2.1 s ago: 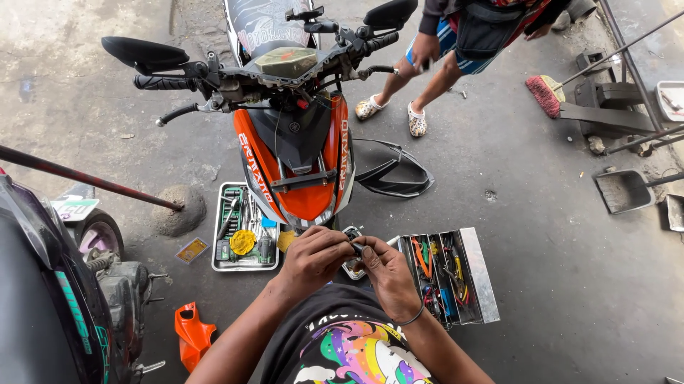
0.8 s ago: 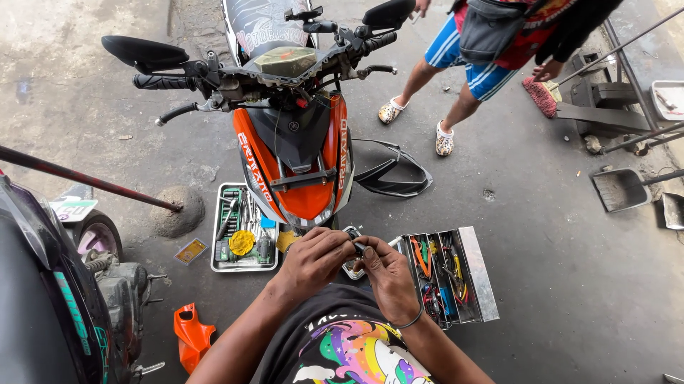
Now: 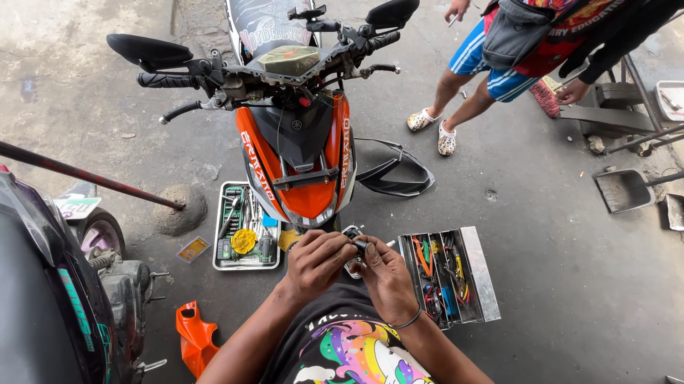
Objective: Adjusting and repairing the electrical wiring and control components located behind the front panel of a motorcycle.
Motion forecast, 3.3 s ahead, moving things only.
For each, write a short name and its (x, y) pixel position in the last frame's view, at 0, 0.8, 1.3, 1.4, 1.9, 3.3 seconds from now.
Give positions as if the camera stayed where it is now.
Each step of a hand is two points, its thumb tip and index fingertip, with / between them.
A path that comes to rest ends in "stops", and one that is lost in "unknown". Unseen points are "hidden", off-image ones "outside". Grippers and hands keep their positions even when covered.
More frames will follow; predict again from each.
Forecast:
small black socket with thin wire: (359, 245) (362, 246) (367, 240) (368, 243) (367, 242) (217, 240)
left hand: (347, 255)/(354, 248) (351, 257)/(358, 249) (356, 248)/(364, 242) (358, 249)/(365, 244) (356, 247)/(364, 244) (228, 240)/(226, 238)
right hand: (369, 247)/(355, 239) (371, 246)/(356, 240) (378, 239)/(368, 249) (377, 239)/(367, 246) (377, 239)/(364, 238) (442, 310)/(451, 294)

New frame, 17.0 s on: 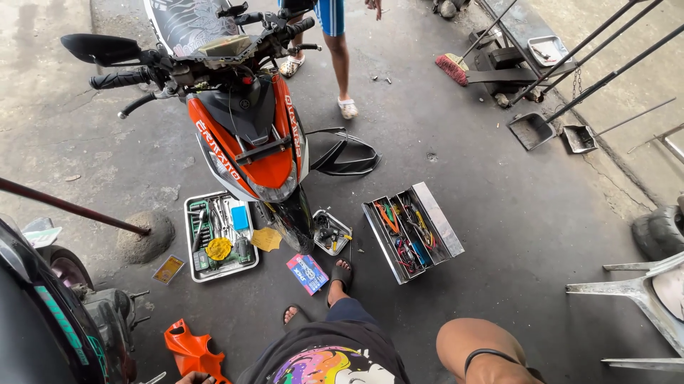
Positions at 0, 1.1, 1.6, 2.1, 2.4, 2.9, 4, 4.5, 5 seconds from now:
small black socket with thin wire: hidden hidden hidden hidden hidden (238, 107) (239, 90) (240, 94) (241, 98)

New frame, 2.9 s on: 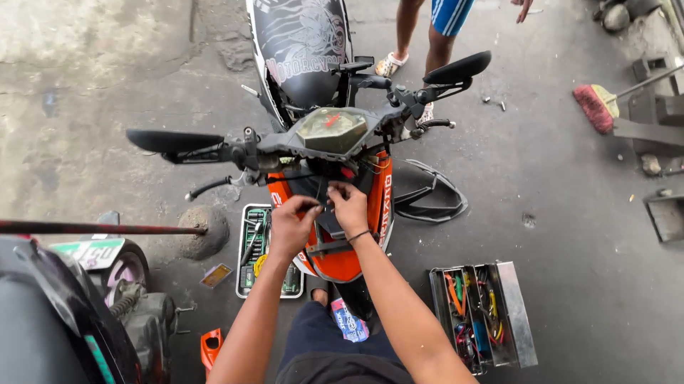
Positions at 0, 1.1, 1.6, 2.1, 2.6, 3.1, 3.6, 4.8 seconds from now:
small black socket with thin wire: (324, 203) (331, 181) (330, 184) (330, 186) (329, 189) hidden hidden (330, 199)
left hand: (320, 209)/(320, 205) (319, 176)/(315, 176) (314, 172)/(314, 180) (309, 175)/(312, 181) (315, 168)/(314, 173) (316, 169)/(311, 186) (315, 171)/(312, 181) (320, 195)/(311, 206)
right hand: (330, 190)/(329, 187) (340, 187)/(334, 186) (333, 177)/(329, 174) (334, 181)/(332, 173) (332, 194)/(329, 180) (330, 198)/(329, 188) (330, 202)/(333, 175) (335, 197)/(335, 199)

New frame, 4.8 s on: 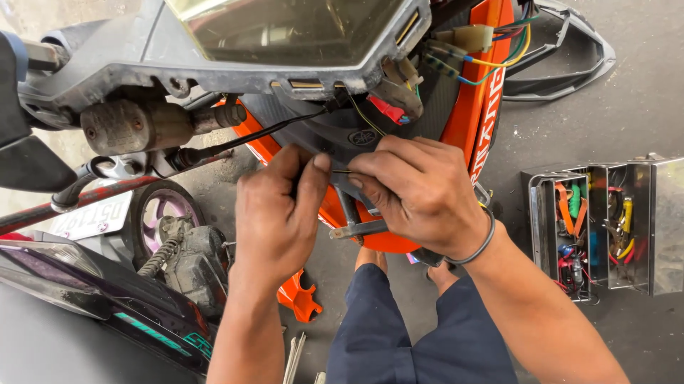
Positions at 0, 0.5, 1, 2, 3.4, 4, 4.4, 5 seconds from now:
small black socket with thin wire: (344, 171) (364, 169) (356, 111) hidden hidden hidden hidden hidden
left hand: (320, 161)/(305, 187) (343, 177)/(331, 161) (316, 108)/(307, 126) (309, 105)/(299, 116) (317, 109)/(310, 151) (325, 108)/(321, 97) (324, 95)/(318, 73) (325, 105)/(326, 100)
right hand: (355, 172)/(356, 169) (371, 170)/(368, 166) (367, 136)/(368, 127) (352, 113)/(345, 116) (362, 102)/(352, 94) (361, 110)/(356, 124) (364, 110)/(368, 131) (378, 97)/(377, 129)

